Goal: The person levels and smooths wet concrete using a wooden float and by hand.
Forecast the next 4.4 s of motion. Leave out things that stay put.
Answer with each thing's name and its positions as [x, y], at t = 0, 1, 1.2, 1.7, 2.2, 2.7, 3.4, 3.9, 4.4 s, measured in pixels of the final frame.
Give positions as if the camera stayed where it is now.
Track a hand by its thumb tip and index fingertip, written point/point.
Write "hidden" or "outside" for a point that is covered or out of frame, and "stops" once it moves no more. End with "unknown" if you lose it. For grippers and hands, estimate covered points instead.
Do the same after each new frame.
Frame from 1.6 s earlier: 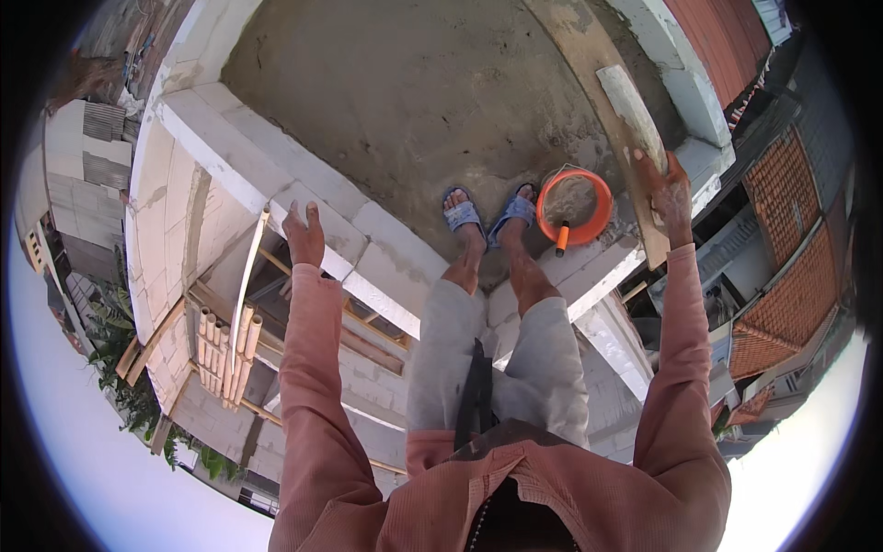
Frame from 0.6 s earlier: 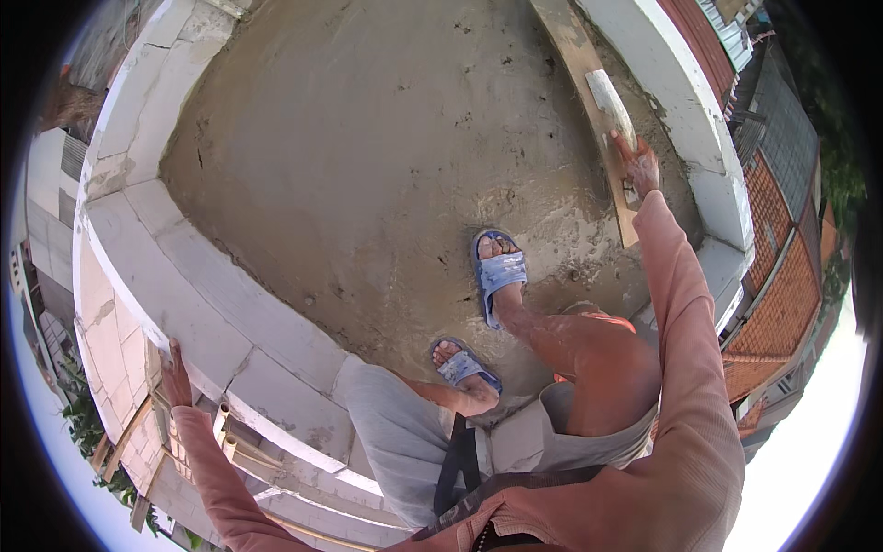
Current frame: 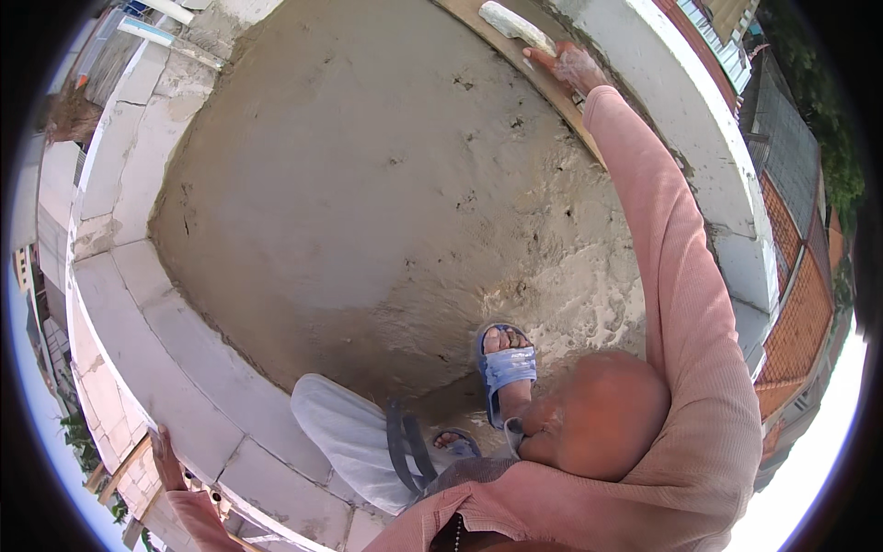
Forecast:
long wooden float with white handle: [521, 44] [498, 9] [463, 23] [488, 5] [420, 79] [434, 19] [364, 78] [440, 29] [375, 51]
left hand: [162, 428]/[157, 421] [165, 433]/[161, 428] [164, 436]/[160, 432] [168, 435]/[161, 430] [177, 449]/[164, 438] [172, 436]/[164, 426] [170, 427]/[156, 422] [172, 434]/[159, 426] [182, 437]/[162, 427]
right hand: [527, 53]/[559, 57] [501, 16]/[534, 27] [464, 28]/[501, 39] outside [441, 70]/[474, 72] [442, 26]/[452, 22] [356, 85]/[388, 80] [444, 22]/[460, 41] [386, 47]/[418, 49]

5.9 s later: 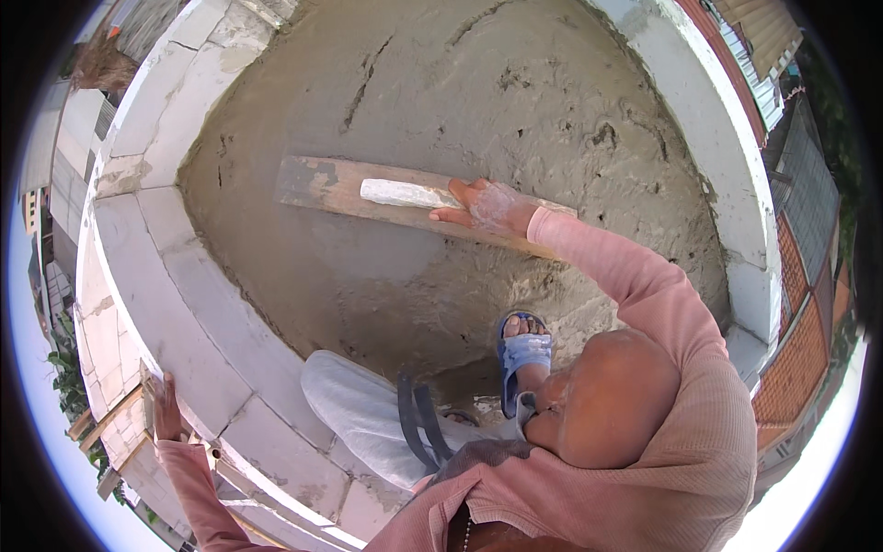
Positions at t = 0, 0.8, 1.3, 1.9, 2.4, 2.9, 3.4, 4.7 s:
long wooden float with white handle: [425, 203] [427, 216] [427, 216] [427, 216] [427, 216] [406, 212] [441, 112] [272, 248]
left hand: [168, 378]/[156, 370] [171, 381]/[159, 374] [182, 348]/[165, 358] [178, 336]/[155, 336] [185, 345]/[167, 343] [174, 373]/[163, 373] [169, 384]/[158, 381] [172, 399]/[170, 374]
right hand: [440, 214]/[462, 193] [427, 56]/[434, 42] [361, 110]/[365, 104] outside [64, 303]/[64, 258] [459, 235]/[469, 201] [476, 131]/[496, 137] [283, 256]/[303, 238]

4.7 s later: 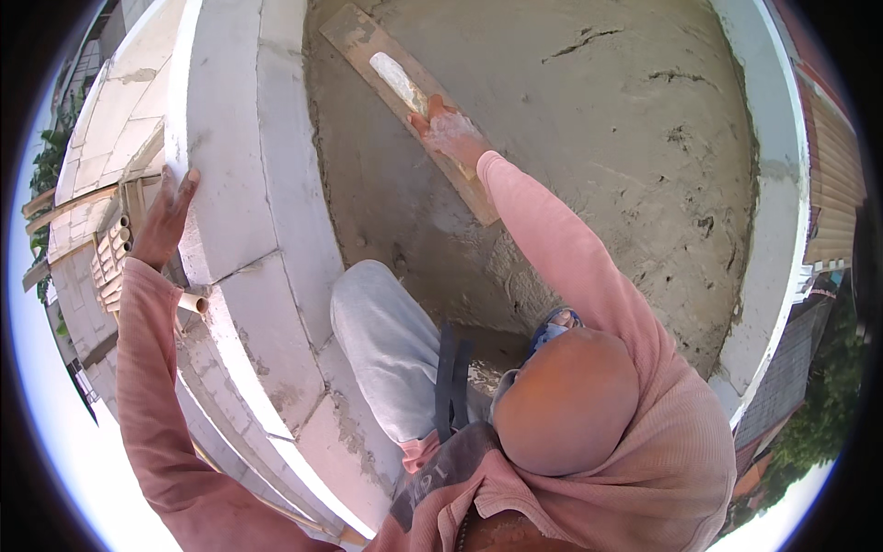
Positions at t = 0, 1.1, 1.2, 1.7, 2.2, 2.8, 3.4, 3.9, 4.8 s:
long wooden float with white handle: [411, 110] [594, 170] [594, 170] [594, 170] [594, 170] [631, 143] [708, 80] [640, 67] [684, 86]
left hand: [168, 207]/[184, 176] [198, 194]/[184, 173] [211, 167]/[182, 159] [203, 174]/[189, 162] [195, 183]/[173, 175] [189, 181]/[180, 164] [179, 199]/[165, 176] [165, 223]/[173, 198] [176, 203]/[172, 183]
right hand: [408, 125]/[432, 122] outside outside [572, 10]/[577, 10] outside [611, 161]/[646, 152] [706, 79]/[702, 97] [633, 71]/[642, 82] [684, 85]/[685, 97]

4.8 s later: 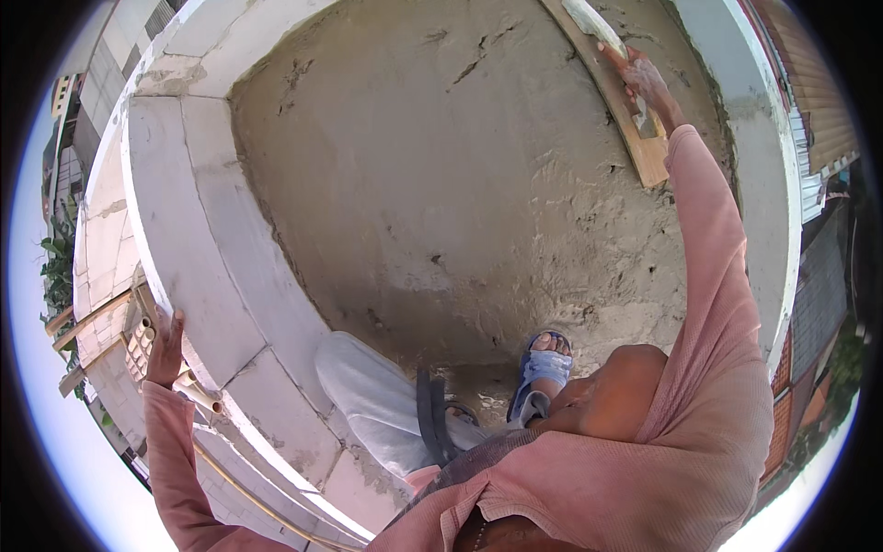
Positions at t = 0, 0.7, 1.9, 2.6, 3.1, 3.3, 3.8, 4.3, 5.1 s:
long wooden float with white handle: [602, 52] [537, 127] [543, 127] [543, 127] [523, 140] [490, 169] [596, 73] [660, 225] [603, 41]
small whitish stone chunk: hidden [638, 94] hidden [31, 239] hidden hidden hidden hidden hidden
left hand: [175, 328]/[167, 310] [169, 319]/[161, 301] [177, 303]/[165, 287] [177, 321]/[166, 312] [169, 312]/[154, 303] unknown
right hand: [602, 50]/[611, 61] [538, 138]/[559, 151] outside [88, 193]/[94, 156] [543, 184]/[570, 168] [499, 210]/[522, 202] [615, 77]/[615, 94] [668, 249]/[658, 264] [626, 37]/[617, 62]

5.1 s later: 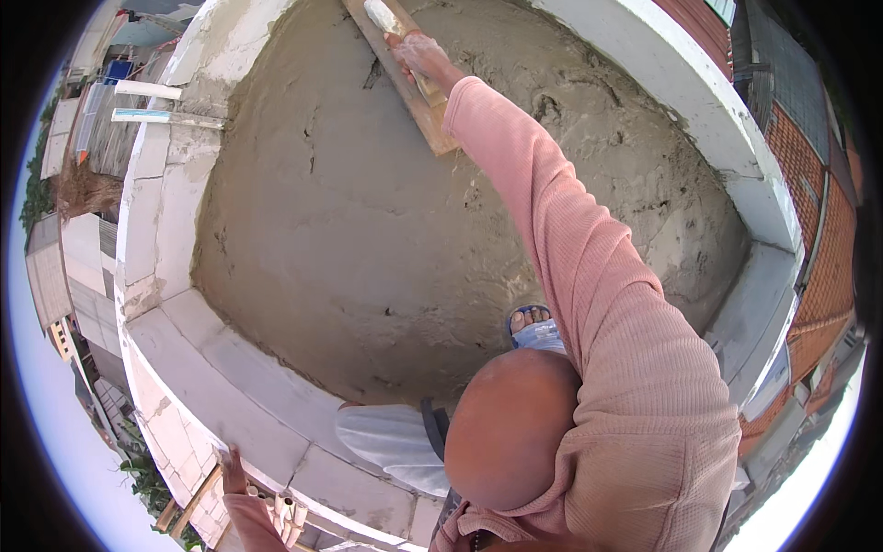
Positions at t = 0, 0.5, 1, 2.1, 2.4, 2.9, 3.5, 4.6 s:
long wooden float with white handle: [395, 44] [601, 169] [448, 31] [369, 134] [356, 302] [366, 104] [299, 277] [285, 277]
left hand: [234, 446]/[225, 443] [235, 444]/[229, 442] [237, 450]/[227, 450] [247, 464]/[232, 451] [244, 463]/[234, 448] [244, 450]/[231, 441] stops
right hand: [387, 34]/[406, 55] [607, 187]/[611, 203] [432, 33]/[463, 45] [357, 151]/[389, 140] [359, 316]/[370, 291] [341, 148]/[370, 131] [292, 292]/[308, 268] [276, 302]/[289, 287]

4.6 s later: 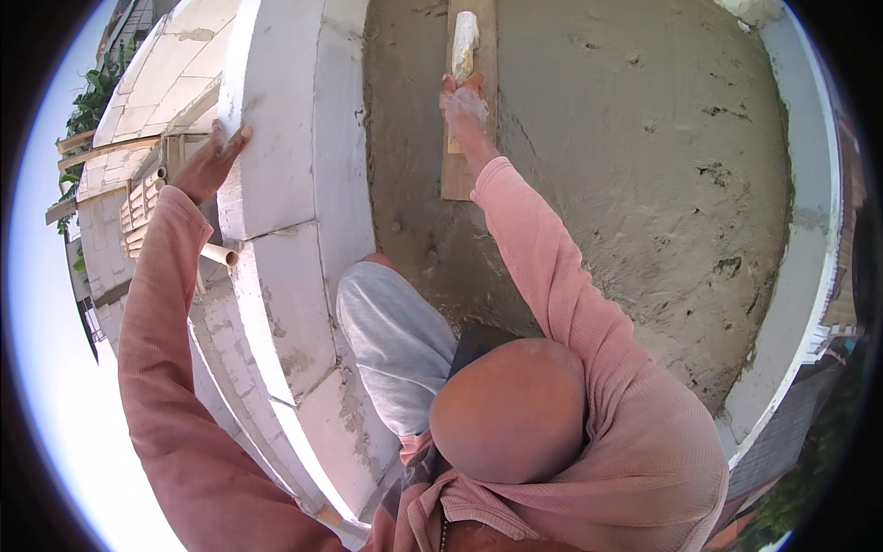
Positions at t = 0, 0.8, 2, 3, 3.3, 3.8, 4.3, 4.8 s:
long wooden float with white handle: [468, 72] [588, 92] [678, 183] [587, 243] [585, 221] [583, 98] [586, 45] [633, 187]
left hand: [256, 126]/[224, 112] [262, 119]/[229, 115] [255, 116]/[222, 107] [240, 113]/[225, 105] [246, 119]/[231, 108] [237, 128]/[225, 110] [254, 124]/[227, 114] unknown
right hand: [452, 77]/[474, 83] [590, 80]/[590, 108] [685, 195]/[681, 220] [638, 273]/[639, 258] [646, 244]/[644, 222] [617, 126]/[627, 111] [593, 61]/[607, 53] [658, 230]/[676, 216]

